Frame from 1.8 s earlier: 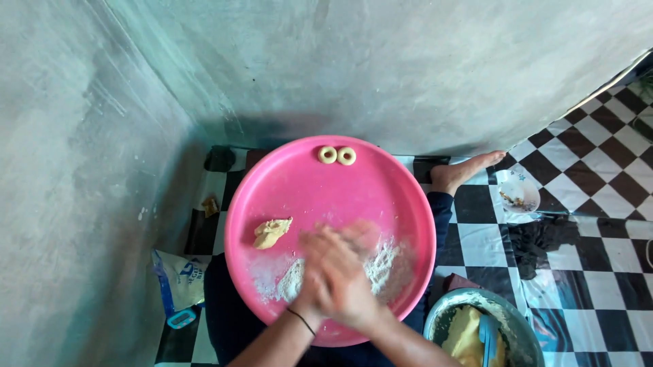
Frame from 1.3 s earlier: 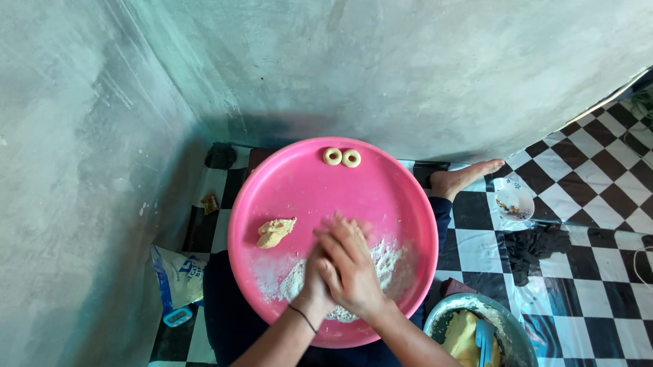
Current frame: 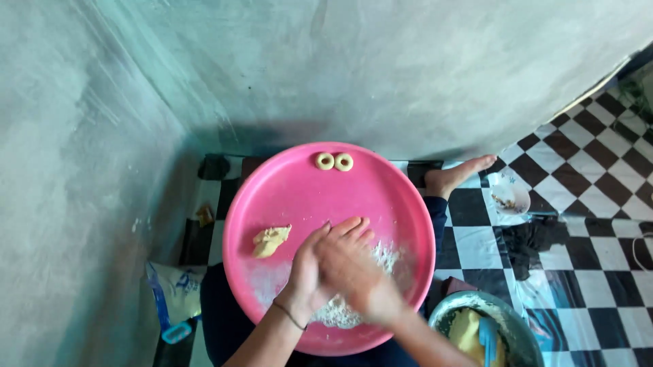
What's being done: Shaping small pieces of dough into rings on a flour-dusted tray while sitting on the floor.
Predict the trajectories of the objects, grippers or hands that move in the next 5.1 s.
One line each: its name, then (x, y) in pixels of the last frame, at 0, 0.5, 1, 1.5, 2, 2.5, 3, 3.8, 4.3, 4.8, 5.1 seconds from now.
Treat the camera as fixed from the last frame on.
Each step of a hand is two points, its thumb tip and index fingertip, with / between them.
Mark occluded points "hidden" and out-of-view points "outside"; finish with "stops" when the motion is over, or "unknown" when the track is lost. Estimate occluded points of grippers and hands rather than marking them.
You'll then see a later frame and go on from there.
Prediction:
small round piece of dough: hidden hidden hidden hidden hidden (333, 228) (338, 232) (345, 237) hidden hidden hidden
left hand: (334, 230)/(355, 229) (323, 232)/(341, 233) (321, 231)/(354, 221) (335, 246)/(353, 240) (329, 233)/(348, 226) (327, 205)/(341, 207) (332, 236)/(355, 231) (334, 218)/(345, 208) (318, 202)/(307, 183) (322, 203)/(312, 182) (333, 209)/(333, 189)
right hand: (324, 277)/(317, 248) (312, 275)/(310, 242) (317, 264)/(318, 230) (329, 255)/(330, 224) (344, 253)/(341, 224) (390, 248)/(391, 215) (326, 270)/(324, 239) (373, 222)/(355, 213) (351, 212)/(352, 199) (354, 223)/(349, 207) (359, 215)/(344, 197)

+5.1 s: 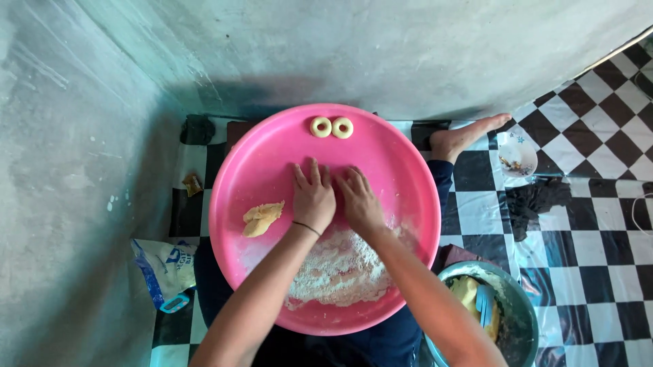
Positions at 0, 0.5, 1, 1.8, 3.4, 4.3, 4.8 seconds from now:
small round piece of dough: hidden hidden (428, 232) hidden (359, 256) (342, 259) (331, 262)
left hand: (325, 189)/(324, 167) (323, 188)/(312, 168) (353, 206)/(360, 203) (324, 207)/(376, 191) (336, 204)/(380, 200) (311, 248)/(339, 221) (308, 217)/(346, 192)
right hand: (353, 193)/(336, 175) (366, 212)/(356, 200) (437, 213)/(424, 209) (316, 280)/(312, 228) (378, 273)/(374, 218) (314, 340)/(303, 253) (385, 284)/(393, 220)

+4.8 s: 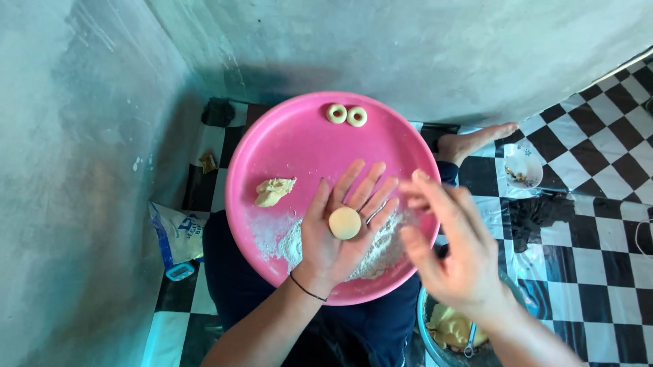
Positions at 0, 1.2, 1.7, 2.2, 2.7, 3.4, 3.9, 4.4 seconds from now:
small round piece of dough: (345, 223) (359, 209) (363, 228) (356, 229) (349, 230) (346, 224) (365, 233) (363, 229)
left hand: (328, 180)/(364, 162) (352, 186)/(360, 161) (346, 187)/(380, 179) (354, 234)/(366, 198) (339, 201)/(373, 194) (339, 188)/(367, 164) (367, 207)/(397, 175) (370, 210)/(398, 182)
right hand: (394, 230)/(406, 174) (379, 223)/(379, 187) (404, 226)/(431, 165) (404, 235)/(396, 189) (409, 254)/(408, 219) (412, 253)/(409, 217) (397, 247)/(379, 217) (418, 234)/(400, 213)

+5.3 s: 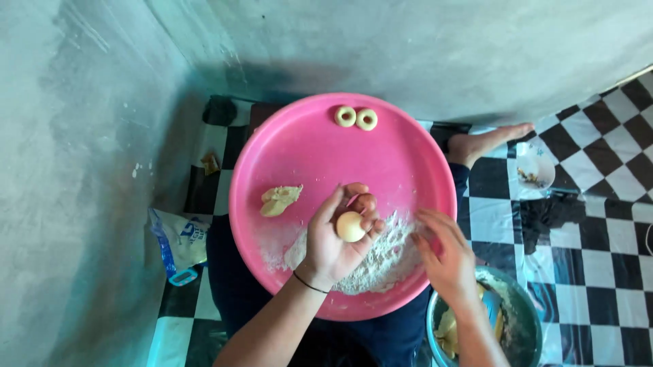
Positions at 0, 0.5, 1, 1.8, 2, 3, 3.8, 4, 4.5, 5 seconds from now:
small round piece of dough: (351, 226) (347, 227) (350, 229) (364, 226) (365, 230) (377, 232) (385, 233) (390, 228) (392, 228) (385, 221)
left hand: (339, 187)/(363, 185) (330, 186)/(363, 183) (316, 183)/(360, 176) (340, 181)/(382, 180) (345, 184)/(382, 186) (364, 191)/(392, 183) (368, 202)/(393, 202) (378, 226)/(387, 217) (390, 243)/(389, 223) (386, 237)/(382, 224)
right hand: (413, 238)/(415, 220) (355, 263)/(349, 230) (414, 242)/(405, 228) (385, 240)/(387, 230) (374, 229)/(373, 223) (374, 239)/(379, 226) (381, 240)/(386, 229) (389, 235)/(392, 227) (390, 235)/(393, 220) (388, 229)/(381, 209)

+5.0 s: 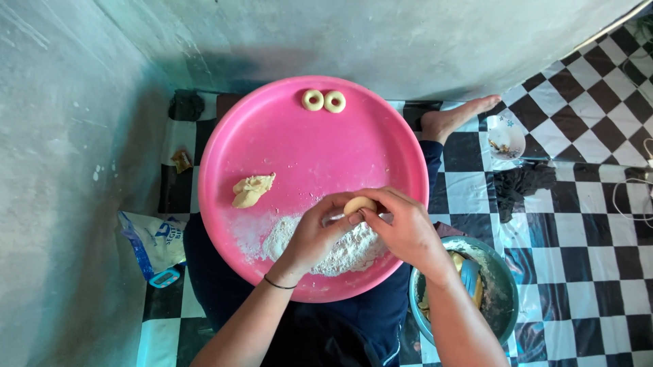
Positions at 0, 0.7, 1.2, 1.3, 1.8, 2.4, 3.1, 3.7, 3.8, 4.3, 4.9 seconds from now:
small round piece of dough: (359, 206) (337, 199) (340, 205) (341, 214) (340, 215) (340, 208) (342, 214) (339, 215) (333, 221) (333, 220) (344, 213)
left hand: (361, 222)/(358, 209) (343, 213)/(342, 203) (335, 209)/(347, 209) (331, 203)/(351, 206) (327, 198)/(341, 215) (339, 212)/(342, 209) (330, 198)/(343, 212) (316, 200)/(338, 212) (308, 192)/(335, 199) (322, 189)/(343, 202) (340, 188)/(350, 208)
right hand: (362, 213)/(353, 195) (340, 203)/(329, 184) (346, 209)/(348, 185) (348, 211)/(346, 193) (347, 216)/(342, 195) (350, 215)/(344, 188) (347, 215)/(340, 195) (346, 210)/(337, 196) (340, 214)/(332, 198) (347, 247)/(341, 222) (347, 238)/(337, 229)

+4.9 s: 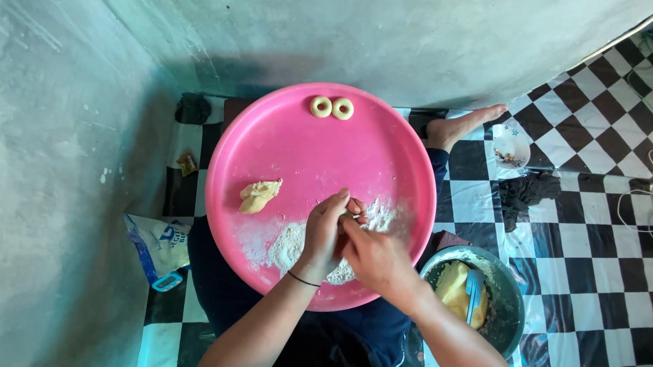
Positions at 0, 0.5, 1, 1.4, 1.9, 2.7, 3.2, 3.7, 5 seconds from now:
small round piece of dough: (347, 215) (316, 205) (315, 213) (322, 216) (330, 222) (341, 224) (337, 209) (341, 208) (344, 203)
left hand: (343, 190)/(352, 210) (330, 209)/(324, 171) (307, 187)/(317, 186) (311, 187)/(325, 190) (334, 194)/(341, 195) (327, 190)/(357, 196) (330, 188)/(345, 183) (334, 194)/(351, 187) (345, 184)/(357, 184)
right hand: (349, 240)/(339, 231) (376, 248)/(374, 226) (367, 246)/(365, 242) (370, 242)/(371, 235) (342, 227)/(335, 215) (360, 224)/(349, 218) (338, 226)/(333, 212) (342, 231)/(338, 212) (340, 229)/(341, 209)

